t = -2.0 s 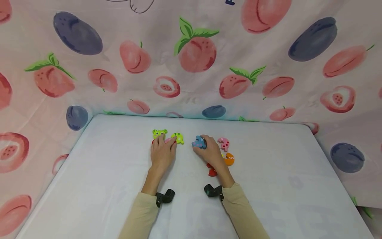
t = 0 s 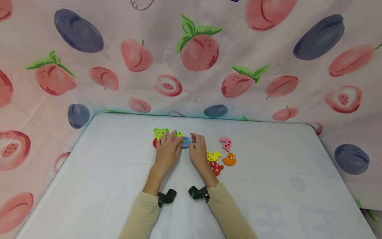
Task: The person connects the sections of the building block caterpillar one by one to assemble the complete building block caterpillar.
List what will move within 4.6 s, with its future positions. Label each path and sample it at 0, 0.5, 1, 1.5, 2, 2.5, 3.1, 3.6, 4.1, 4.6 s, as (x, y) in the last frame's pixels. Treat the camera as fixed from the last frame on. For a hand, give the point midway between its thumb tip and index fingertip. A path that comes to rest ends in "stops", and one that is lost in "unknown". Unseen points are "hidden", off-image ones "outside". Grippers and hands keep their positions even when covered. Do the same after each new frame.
yellow caterpillar block: (214, 157) (214, 157) (214, 157) (214, 157) (214, 157) (214, 157) (214, 157) (214, 157) (210, 155) (203, 153)
left hand: (183, 141) (189, 144) (190, 144) (190, 148) (192, 150) unknown
right hand: (192, 138) (197, 134) (197, 133) (207, 153) (219, 171) (222, 170) (217, 173) (218, 169) (210, 159) (203, 158)

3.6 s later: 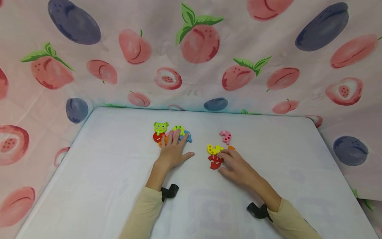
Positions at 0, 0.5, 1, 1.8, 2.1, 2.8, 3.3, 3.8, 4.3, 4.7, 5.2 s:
yellow caterpillar block: (214, 150) (212, 149) (204, 147) (195, 142) stops
right hand: (218, 162) (210, 153) (204, 152) (193, 143) (192, 142) (191, 145) (205, 149) (216, 163) (216, 163) (217, 167) (215, 164)

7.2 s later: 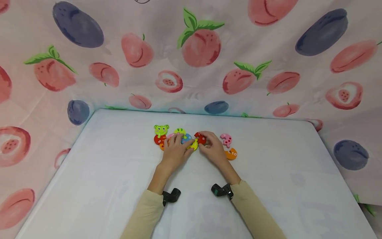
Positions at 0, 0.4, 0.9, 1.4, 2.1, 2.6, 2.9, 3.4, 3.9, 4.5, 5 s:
orange caterpillar tail block: (231, 154) (231, 154) (231, 154) (231, 154) (231, 154) (238, 153) (247, 152) stops
right hand: (200, 138) (199, 140) (199, 140) (198, 140) (205, 143) (215, 144) (225, 141) (221, 142) (221, 143) (223, 139) (221, 139)

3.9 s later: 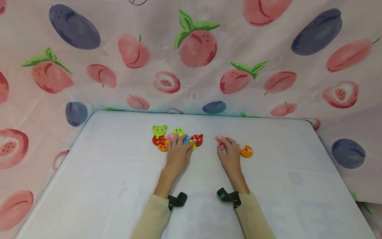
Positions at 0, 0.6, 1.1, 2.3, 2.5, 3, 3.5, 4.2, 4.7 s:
pink spotted caterpillar block: (221, 141) (221, 139) (219, 139) (212, 138) (208, 138) (204, 134) (202, 135) (203, 137) (204, 138)
left hand: (195, 145) (195, 144) (195, 144) (195, 144) (195, 144) (195, 144) (195, 144) (195, 145) (187, 141)
right hand: (219, 143) (221, 139) (219, 139) (212, 139) (209, 138) (205, 133) (204, 135) (204, 137) (205, 138)

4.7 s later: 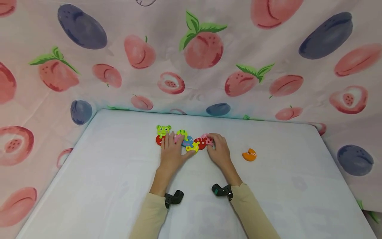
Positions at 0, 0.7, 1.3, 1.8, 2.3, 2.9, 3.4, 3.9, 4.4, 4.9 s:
orange caterpillar tail block: (249, 155) (249, 155) (249, 155) (247, 155) (230, 153) (213, 146) stops
left hand: (190, 143) (180, 142) (187, 142) (190, 142) (189, 142) (189, 142) (189, 142) (197, 146) (198, 147) (181, 141)
right hand: (208, 140) (208, 141) (246, 155) (247, 157) (229, 152) (214, 145) stops

